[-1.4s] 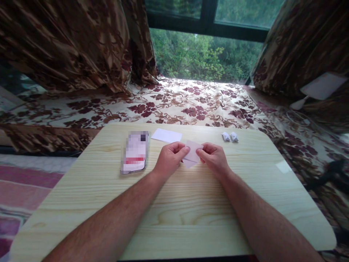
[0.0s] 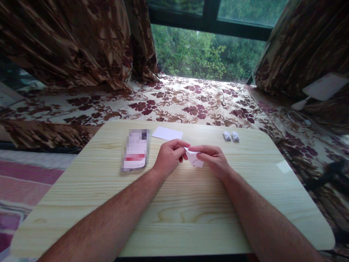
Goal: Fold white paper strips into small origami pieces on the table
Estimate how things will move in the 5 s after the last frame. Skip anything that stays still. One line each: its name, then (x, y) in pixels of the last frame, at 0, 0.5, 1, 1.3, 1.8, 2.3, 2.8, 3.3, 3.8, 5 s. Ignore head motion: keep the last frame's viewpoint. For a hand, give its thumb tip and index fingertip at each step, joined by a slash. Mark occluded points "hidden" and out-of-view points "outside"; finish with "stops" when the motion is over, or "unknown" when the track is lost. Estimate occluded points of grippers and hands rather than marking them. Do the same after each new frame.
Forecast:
small folded white paper: (194, 157) (193, 158) (194, 160) (200, 147) (197, 148) (197, 151) (196, 151) (196, 153) (197, 153) (190, 148)
left hand: (187, 150)/(190, 147) (190, 149)/(192, 145) (192, 151)/(191, 144) (199, 156)/(195, 145) (198, 151)/(193, 153) (196, 150)/(193, 154) (195, 150)/(192, 155) (196, 151)/(191, 155) (196, 151)/(192, 156) (188, 146)/(187, 150)
right hand: (197, 156)/(191, 149) (195, 156)/(190, 147) (192, 157)/(192, 153) (202, 145)/(203, 140) (198, 148)/(199, 142) (195, 150)/(197, 143) (194, 152)/(196, 143) (198, 147)/(196, 149) (197, 147)/(196, 149) (194, 152)/(196, 158)

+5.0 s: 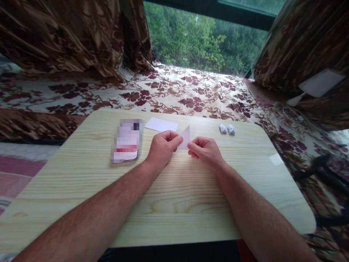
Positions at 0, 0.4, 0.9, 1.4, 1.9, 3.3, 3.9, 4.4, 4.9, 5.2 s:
small folded white paper: (184, 140) (184, 139) (190, 146) (190, 145) (190, 145) (191, 147) (191, 148) (191, 147) (190, 147) (188, 145)
left hand: (182, 138)/(181, 142) (182, 137)/(180, 142) (189, 144)/(184, 147) (189, 144)/(184, 147) (189, 144)/(183, 148) (189, 145)/(184, 149) (189, 146)/(184, 150) (189, 145)/(183, 149) stops
right hand: (188, 144)/(190, 150) (187, 145)/(190, 151) (192, 140)/(195, 146) (192, 139)/(195, 146) (192, 139)/(195, 146) (195, 136)/(196, 143) (197, 135)/(197, 142) (199, 134)/(197, 139) (194, 137)/(196, 144) (189, 141)/(193, 146)

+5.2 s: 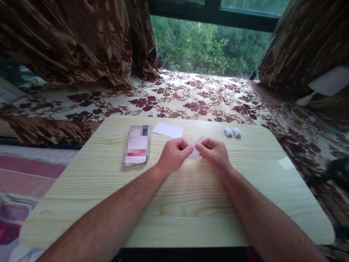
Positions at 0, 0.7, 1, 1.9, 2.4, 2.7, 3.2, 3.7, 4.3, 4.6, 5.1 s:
small folded white paper: (195, 149) (194, 149) (194, 148) (194, 147) (194, 146) (193, 145) (192, 143) (191, 143) (195, 148) (196, 150) (196, 151)
left hand: (194, 147)/(188, 153) (193, 147)/(188, 152) (193, 147)/(187, 151) (192, 145)/(187, 150) (192, 145)/(187, 150) (191, 143)/(186, 149) (190, 142)/(186, 148) (188, 142)/(185, 147) (193, 146)/(188, 151) stops

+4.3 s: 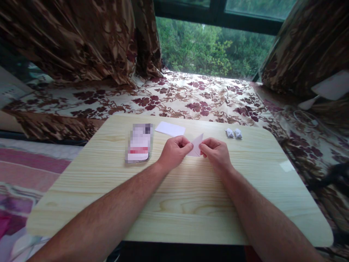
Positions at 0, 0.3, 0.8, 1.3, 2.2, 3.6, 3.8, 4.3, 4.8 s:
right hand: (200, 146)/(200, 147) (201, 145)/(202, 147) (201, 144)/(203, 147) (203, 143)/(202, 145) (206, 141)/(203, 141) (202, 144)/(201, 146) stops

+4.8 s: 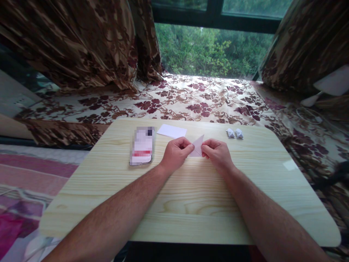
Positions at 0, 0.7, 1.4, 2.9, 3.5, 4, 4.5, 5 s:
left hand: (196, 146)/(191, 151) (195, 146)/(191, 150) (193, 144)/(190, 149) (193, 147)/(191, 152) (193, 147)/(193, 150) (192, 142)/(191, 148) (196, 144)/(194, 142) (196, 146)/(194, 145)
right hand: (202, 147)/(201, 148) (202, 150)/(201, 149) (201, 150)/(199, 148) (199, 150)/(195, 145) (201, 152)/(196, 149) (201, 149)/(195, 140) (198, 146)/(200, 151) (197, 148)/(197, 147)

